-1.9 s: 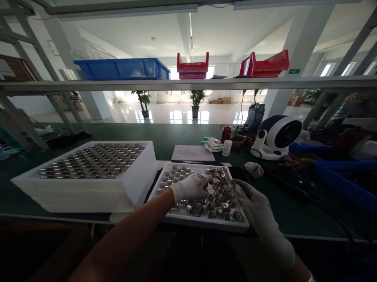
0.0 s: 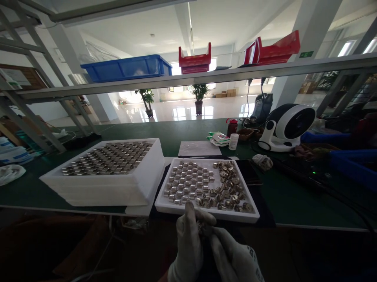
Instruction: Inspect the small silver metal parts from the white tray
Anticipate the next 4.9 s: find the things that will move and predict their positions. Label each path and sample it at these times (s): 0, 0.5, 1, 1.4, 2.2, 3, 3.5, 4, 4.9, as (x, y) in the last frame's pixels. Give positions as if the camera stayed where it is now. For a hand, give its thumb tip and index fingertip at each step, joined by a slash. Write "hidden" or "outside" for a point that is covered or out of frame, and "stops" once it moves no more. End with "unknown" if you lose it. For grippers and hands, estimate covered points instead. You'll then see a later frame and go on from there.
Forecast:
small silver metal part: (203, 226) (206, 215) hidden hidden hidden hidden hidden hidden hidden
small silver metal part: hidden hidden (237, 167) (217, 191) (205, 224) (199, 230) hidden hidden hidden
small silver metal part: hidden hidden hidden hidden hidden hidden hidden (233, 161) (200, 227)
left hand: (205, 216)/(208, 223) (197, 200)/(215, 202) (216, 180)/(218, 178) (211, 179)/(218, 179) (199, 206)/(209, 198) (189, 209)/(209, 224) (216, 183)/(222, 180) (219, 177)/(217, 173) (195, 203)/(205, 207)
right hand: (212, 237)/(202, 238) (208, 228)/(203, 212) (231, 169)/(233, 168) (223, 194)/(216, 194) (210, 234)/(206, 221) (202, 245)/(195, 238) (224, 204)/(222, 198) (231, 162)/(231, 162) unknown

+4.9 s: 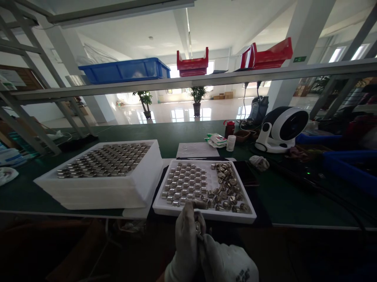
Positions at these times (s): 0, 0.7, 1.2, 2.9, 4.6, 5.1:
small silver metal part: hidden hidden hidden (201, 226) (192, 213) (196, 221)
left hand: (193, 204)/(203, 208) (193, 208)/(209, 212) (186, 209)/(205, 212) (192, 201)/(212, 220) (186, 196)/(199, 199) (197, 206)/(204, 215)

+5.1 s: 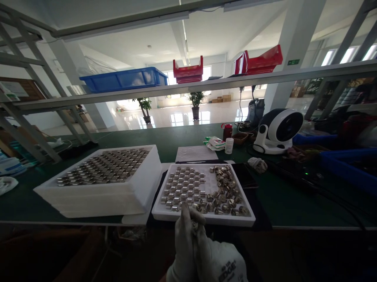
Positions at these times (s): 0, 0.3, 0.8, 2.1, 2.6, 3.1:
small silver metal part: (194, 226) (204, 203) hidden hidden hidden hidden
small silver metal part: hidden hidden (220, 170) (198, 225) (190, 234) (200, 199)
left hand: (195, 210)/(203, 220) (201, 193)/(209, 185) (207, 182)/(210, 179) (190, 219)/(200, 209) (183, 214)/(201, 228) (195, 185)/(204, 181)
right hand: (199, 239)/(196, 230) (206, 210)/(203, 203) (217, 170)/(218, 168) (201, 237)/(190, 223) unknown

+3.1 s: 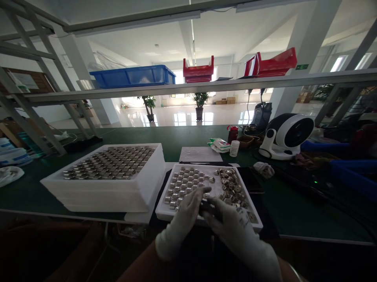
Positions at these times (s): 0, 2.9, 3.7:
left hand: (201, 186)/(210, 183) (195, 206)/(202, 195) (204, 184)/(204, 182)
right hand: (207, 209)/(202, 199) (203, 217)/(198, 210) (222, 191)/(220, 185)

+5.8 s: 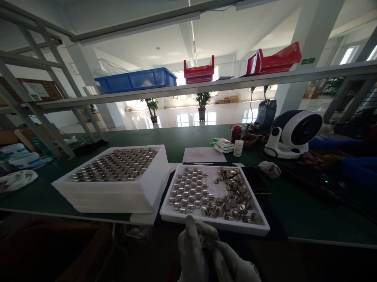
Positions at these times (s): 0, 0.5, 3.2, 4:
small silver metal part: (203, 240) (207, 224) hidden hidden
small silver metal part: hidden hidden (195, 234) (210, 170)
left hand: (201, 225)/(213, 232) (203, 214)/(211, 202) (194, 223)/(198, 218) (216, 175)/(214, 174)

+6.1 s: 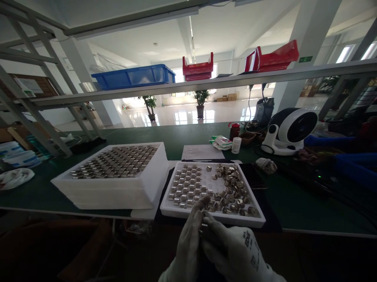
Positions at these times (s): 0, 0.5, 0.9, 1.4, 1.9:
small silver metal part: (204, 226) (201, 229) (195, 236) (193, 169) (202, 163)
small silver metal part: hidden hidden hidden (213, 167) (224, 171)
left hand: (193, 210)/(206, 201) (203, 218)/(212, 224) (196, 228)/(193, 214) (195, 170)/(196, 162) (205, 169)/(204, 168)
right hand: (208, 236)/(198, 216) (212, 234)/(203, 231) unknown

